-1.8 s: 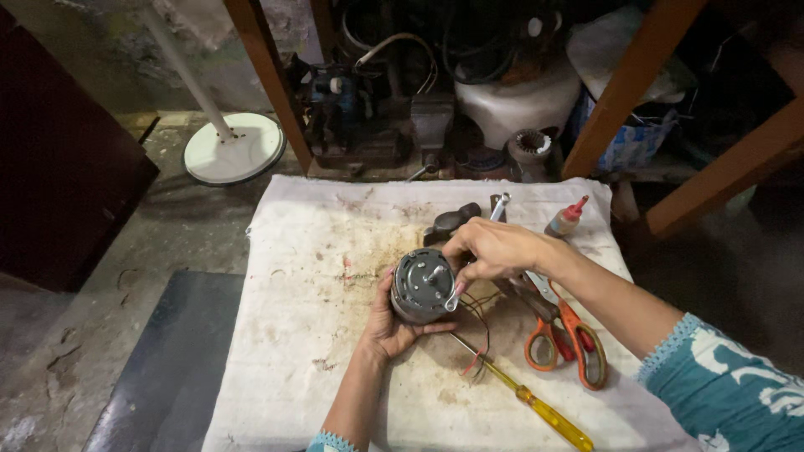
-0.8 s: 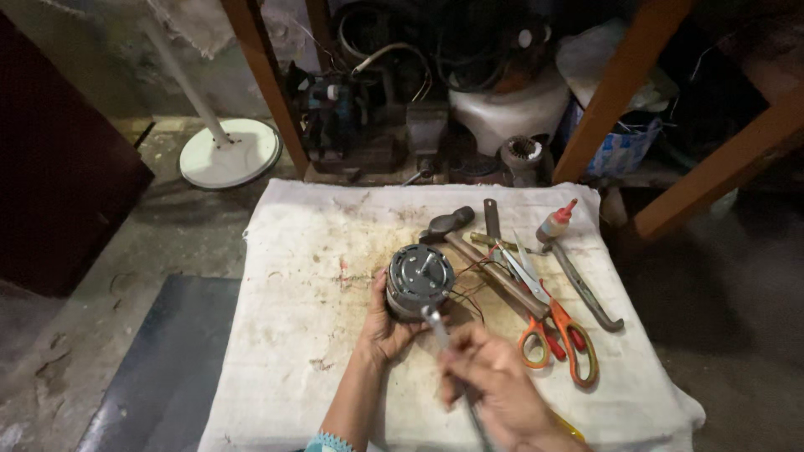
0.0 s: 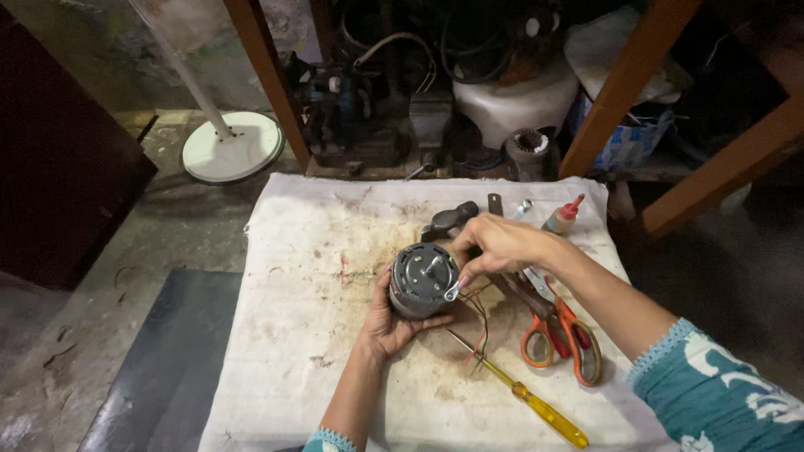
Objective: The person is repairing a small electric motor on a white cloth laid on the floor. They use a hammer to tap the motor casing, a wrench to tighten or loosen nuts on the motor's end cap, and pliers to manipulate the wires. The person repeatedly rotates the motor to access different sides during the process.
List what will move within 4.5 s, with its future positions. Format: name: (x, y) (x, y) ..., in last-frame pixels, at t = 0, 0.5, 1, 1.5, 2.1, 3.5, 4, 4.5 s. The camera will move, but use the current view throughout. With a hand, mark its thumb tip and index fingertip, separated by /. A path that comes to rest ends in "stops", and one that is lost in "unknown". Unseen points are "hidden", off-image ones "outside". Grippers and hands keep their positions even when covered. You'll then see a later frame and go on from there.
silver ring wrench: (489, 250) (507, 299) (450, 376) (527, 302) (504, 267) (508, 297) (494, 347) (508, 371)
right hand: (465, 286)/(462, 269) (463, 296)/(496, 299) (449, 318)/(434, 330) (488, 290)/(477, 284) (464, 286)/(471, 288) (459, 290)/(494, 290) (457, 300)/(473, 310) (480, 311)/(485, 306)

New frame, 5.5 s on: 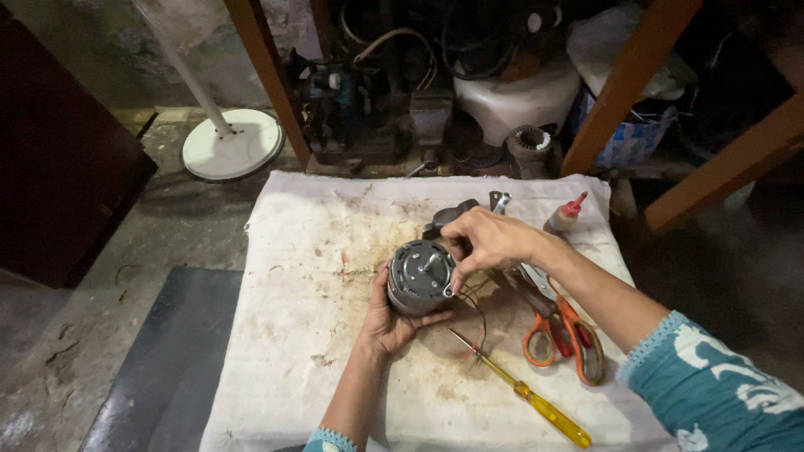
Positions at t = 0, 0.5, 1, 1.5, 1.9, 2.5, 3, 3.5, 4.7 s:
small grey electric motor: (421, 279) (419, 282) (417, 277) (423, 284) (422, 286) (435, 303) (436, 301) (435, 298) (428, 291)
silver ring wrench: (477, 246) (471, 247) (499, 271) (494, 358) (497, 376) (494, 242) (476, 229) (457, 208) (483, 275)
left hand: (380, 263)/(423, 259) (379, 265)/(422, 260) (376, 266)/(418, 260) (381, 270)/(413, 262) (379, 272)/(413, 264) (401, 281)/(422, 273) (400, 278)/(427, 274) (397, 278)/(420, 271) (390, 273)/(424, 266)
right hand: (456, 290)/(467, 259) (452, 303)/(466, 264) (452, 288)/(481, 279) (453, 307)/(471, 322) (451, 319)/(466, 322) (446, 274)/(444, 264) (439, 275)/(439, 261) (436, 269)/(437, 248) (438, 268)/(452, 261)

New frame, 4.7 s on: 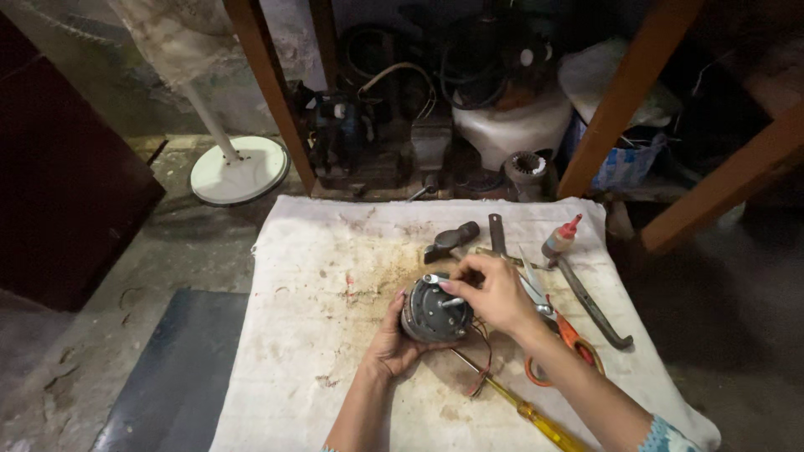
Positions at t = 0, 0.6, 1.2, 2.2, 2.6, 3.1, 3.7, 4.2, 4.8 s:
silver ring wrench: (489, 294) (484, 249) (449, 225) (495, 303) (502, 267) (473, 237) (462, 231) (467, 236) (486, 307)
right hand: (446, 287)/(459, 280) (454, 279)/(454, 268) (439, 278)/(438, 260) (455, 298)/(461, 286) (470, 287)/(465, 270) (454, 274)/(450, 266) (450, 276)/(448, 269) (445, 276)/(450, 257) (444, 288)/(458, 286)

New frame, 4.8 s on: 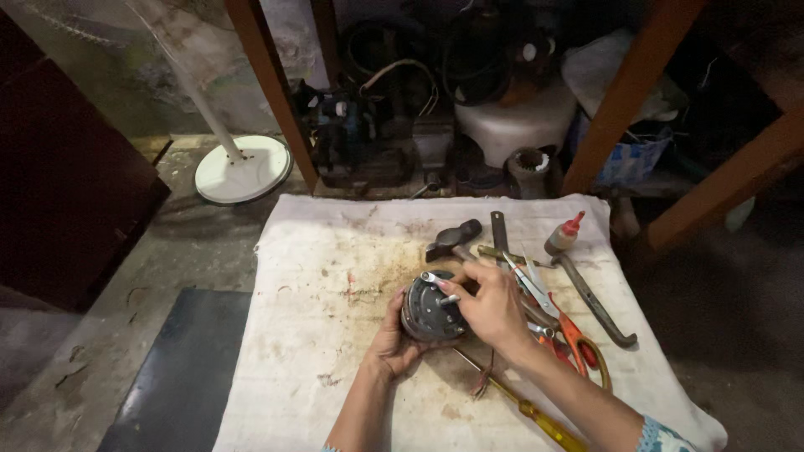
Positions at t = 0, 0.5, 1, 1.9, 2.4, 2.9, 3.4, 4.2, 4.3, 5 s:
small grey electric motor: (435, 309) (440, 313) (445, 316) (445, 321) (442, 313) (434, 310) (440, 311) (443, 318) stops
silver ring wrench: (487, 306) (498, 258) (478, 244) (469, 231) (485, 256) (491, 304) (499, 252) (465, 228) stops
left hand: (397, 292)/(429, 284) (402, 293)/(434, 288) (410, 299)/(427, 291) (412, 301)/(429, 294) (406, 299)/(424, 287) (399, 295)/(429, 285) (404, 293)/(432, 289) (409, 300)/(430, 293) stops
right hand: (444, 286)/(459, 285) (465, 273)/(462, 263) (461, 277)/(452, 271) (457, 268)/(448, 261) (455, 277)/(460, 265) (453, 288)/(460, 283) (469, 266)/(466, 254) (454, 269)/(441, 258) (451, 266)/(447, 256) (454, 264)/(452, 263)

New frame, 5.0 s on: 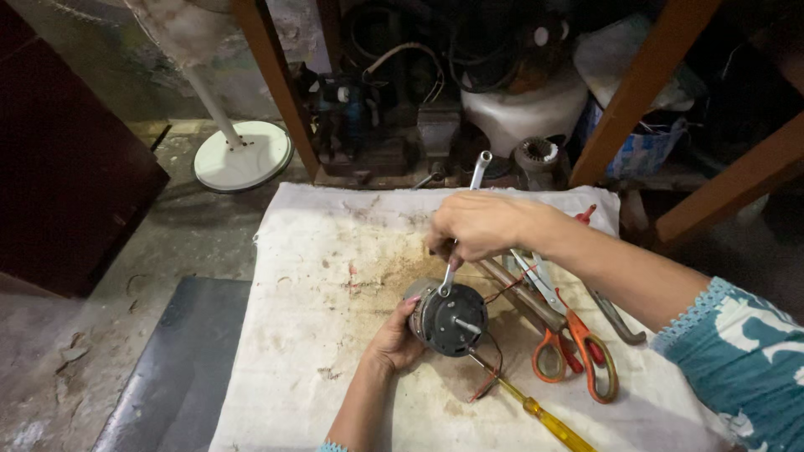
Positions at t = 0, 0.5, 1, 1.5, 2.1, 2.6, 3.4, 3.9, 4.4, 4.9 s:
small grey electric motor: (448, 319) (446, 313) (439, 306) (425, 291) (424, 291) (427, 292) (428, 295) (424, 292) (423, 290) (438, 309)
silver ring wrench: (465, 225) (491, 251) (493, 305) (543, 269) (507, 271) (499, 265) (523, 328) (512, 361) (525, 365) (496, 254)
left hand: (414, 300)/(431, 294) (410, 295)/(430, 286) (402, 287)/(428, 281) (385, 279)/(431, 276) (383, 277)/(432, 275) (386, 277)/(431, 274) (388, 280)/(424, 276) (384, 279)/(423, 273) (383, 280)/(428, 274) (400, 286)/(431, 282)
right hand: (458, 263)/(456, 261) (465, 275)/(470, 260) (454, 288)/(465, 284) (504, 246)/(504, 239) (479, 298)/(478, 282) (475, 291)/(470, 281) (479, 320)/(493, 318) (469, 319)/(484, 320) (482, 323)/(494, 335) (452, 274)/(457, 266)

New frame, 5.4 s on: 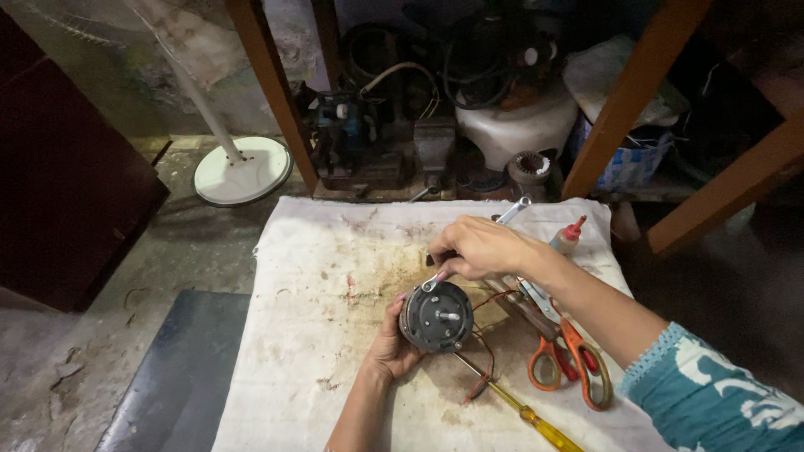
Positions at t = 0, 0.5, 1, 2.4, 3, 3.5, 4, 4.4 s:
small grey electric motor: (436, 316) (431, 314) (427, 307) (429, 309) (425, 305) (426, 304) (432, 308) (421, 297)
silver ring wrench: (477, 244) (483, 276) (483, 298) (501, 297) (507, 304) (519, 329) (527, 339) (562, 348)
left hand: (398, 296)/(427, 290) (394, 293)/(426, 288) (390, 293)/(425, 285) (388, 291)/(424, 284) (384, 290)/(425, 286) (386, 290)/(424, 287) (388, 292)/(427, 283) (380, 288)/(422, 283)
right hand: (442, 278)/(445, 265) (438, 280)/(455, 275) (434, 279)/(453, 282) (466, 327)/(474, 313) (460, 328)/(477, 314) (459, 330)/(486, 324) (470, 343)/(487, 336) (513, 306)/(527, 304)

